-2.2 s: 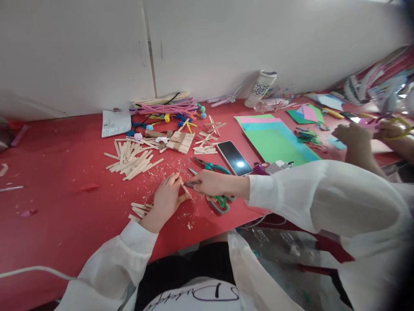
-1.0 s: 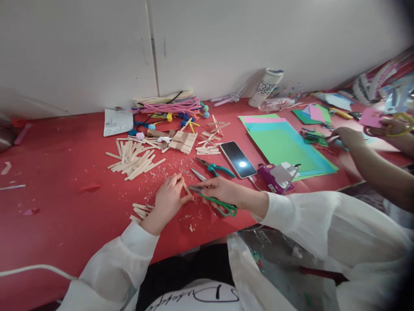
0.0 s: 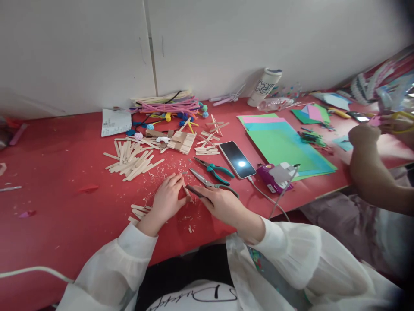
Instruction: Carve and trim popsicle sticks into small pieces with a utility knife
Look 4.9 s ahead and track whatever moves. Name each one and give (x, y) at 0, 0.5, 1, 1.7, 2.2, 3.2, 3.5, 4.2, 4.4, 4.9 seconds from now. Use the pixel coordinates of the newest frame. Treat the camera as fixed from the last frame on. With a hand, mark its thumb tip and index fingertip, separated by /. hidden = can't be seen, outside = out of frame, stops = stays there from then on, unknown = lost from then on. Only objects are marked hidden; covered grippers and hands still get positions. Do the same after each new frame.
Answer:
green utility knife: (204, 197) (201, 190) (200, 190) (199, 189) (198, 187) (198, 188) (204, 188) (211, 192) (205, 198) (200, 199)
right hand: (203, 196)/(192, 187) (210, 191)/(194, 186) (210, 189)/(194, 187) (210, 188)/(194, 187) (207, 190)/(199, 194) (204, 192)/(196, 196) (201, 188)/(192, 188) (207, 192)/(196, 181) (205, 197)/(196, 185) (201, 199)/(193, 187)

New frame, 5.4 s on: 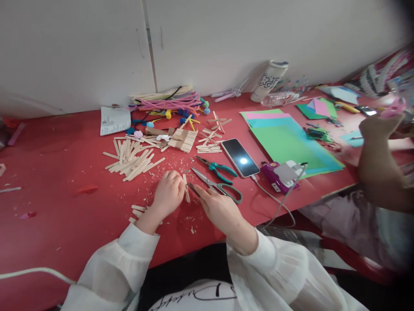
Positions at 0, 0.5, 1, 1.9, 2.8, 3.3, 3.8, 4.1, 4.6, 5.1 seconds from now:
green utility knife: (201, 198) (203, 196) (203, 193) (209, 192) (201, 188) (202, 190) (207, 191) (204, 192) (203, 189) (198, 183)
left hand: (181, 182)/(183, 189) (192, 197)/(188, 176) stops
right hand: (202, 197)/(195, 186) (203, 197)/(194, 184) (208, 194)/(195, 188) (204, 192)/(192, 190) (210, 191)/(197, 188) (204, 193)/(198, 195) (200, 190)/(196, 196) (206, 194)/(194, 190) (210, 190)/(193, 187) (203, 182)/(195, 187)

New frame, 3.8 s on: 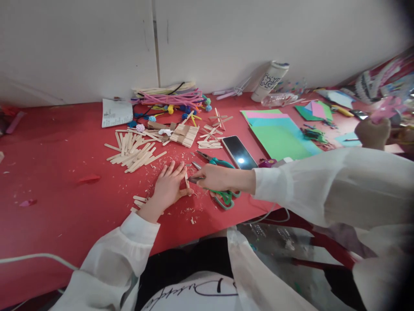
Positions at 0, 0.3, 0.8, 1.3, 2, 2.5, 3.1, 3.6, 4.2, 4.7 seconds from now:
green utility knife: (208, 183) (205, 184) (203, 181) (199, 176) (208, 181) (202, 180) (201, 179) (201, 178) (211, 177) (204, 181)
right hand: (201, 182)/(197, 188) (207, 186)/(195, 183) (211, 183)/(194, 179) (204, 175)/(196, 179) (202, 182)/(192, 180) (211, 177)/(193, 179) (211, 175)/(193, 178) (209, 177)/(193, 180) (208, 181)/(196, 173) (206, 181)/(193, 174)

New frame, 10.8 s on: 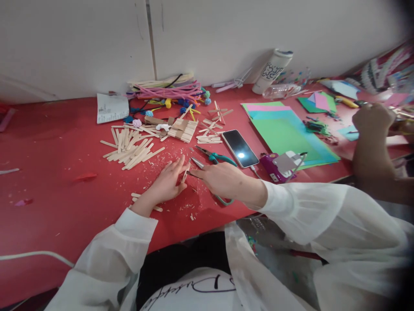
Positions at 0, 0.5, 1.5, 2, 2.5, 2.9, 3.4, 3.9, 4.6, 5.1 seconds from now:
green utility knife: (201, 176) (198, 175) (198, 176) (203, 175) (203, 175) (200, 177) (198, 175) (203, 179) (211, 179) (213, 180)
right hand: (207, 178)/(193, 173) (205, 177)/(192, 174) (205, 179)/(198, 183) (201, 177)/(193, 180) (202, 175)/(189, 171) (205, 177)/(191, 174) (205, 177)/(199, 183) (201, 179)/(195, 183) (208, 181)/(193, 170) (212, 181)/(197, 172)

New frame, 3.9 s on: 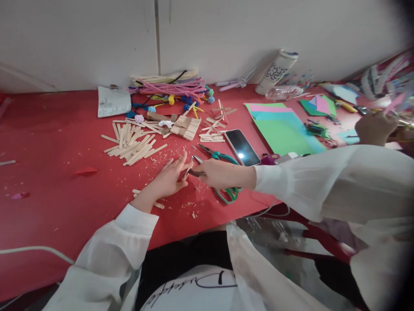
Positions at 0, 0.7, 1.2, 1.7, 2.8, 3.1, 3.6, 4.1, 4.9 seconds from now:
green utility knife: (206, 176) (214, 177) (215, 178) (209, 178) (204, 179) (205, 179) (202, 179) (199, 180) (214, 143)
left hand: (187, 180)/(192, 162) (179, 180)/(191, 160) (193, 182)/(185, 156) (195, 181)/(188, 161) (194, 180)/(186, 160) unknown
right hand: (204, 176)/(197, 180) (211, 178)/(196, 167) (215, 179)/(199, 169) (210, 177)/(195, 168) (208, 179)/(195, 170) (207, 179)/(195, 170) (207, 183)/(195, 173) (206, 187)/(192, 176) (210, 148)/(200, 136)

